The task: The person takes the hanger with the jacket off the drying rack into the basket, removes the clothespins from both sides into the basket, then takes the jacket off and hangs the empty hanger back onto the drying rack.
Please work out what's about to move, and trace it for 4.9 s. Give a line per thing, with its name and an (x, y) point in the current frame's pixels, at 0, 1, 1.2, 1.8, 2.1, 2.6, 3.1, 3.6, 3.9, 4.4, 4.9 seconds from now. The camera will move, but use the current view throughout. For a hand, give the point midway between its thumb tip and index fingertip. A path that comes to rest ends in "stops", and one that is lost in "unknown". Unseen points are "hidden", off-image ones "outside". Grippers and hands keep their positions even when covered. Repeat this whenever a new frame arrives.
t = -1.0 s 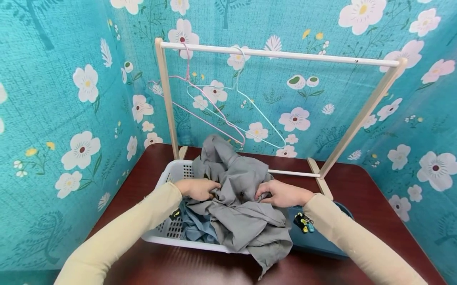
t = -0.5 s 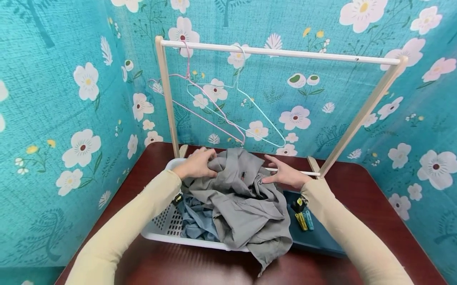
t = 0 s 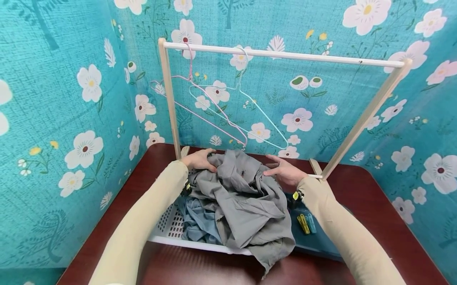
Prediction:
gray jacket: (245, 203) (243, 205) (242, 208) (243, 206) (243, 206) (246, 206) (244, 207) (244, 208) (243, 207) (240, 206) (234, 206)
left hand: (220, 160) (219, 173) (211, 189) (213, 164) (223, 166) (221, 168) (206, 190) (219, 179) (220, 183) (218, 195) (214, 200)
right hand: (269, 164) (261, 181) (258, 193) (273, 196) (272, 214) (272, 187) (263, 182) (295, 200) (293, 204) (269, 198) (246, 196)

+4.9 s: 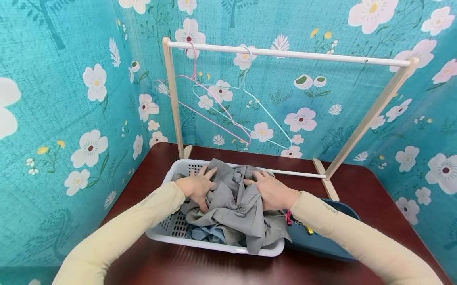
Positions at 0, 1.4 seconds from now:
gray jacket: (237, 206) (227, 208)

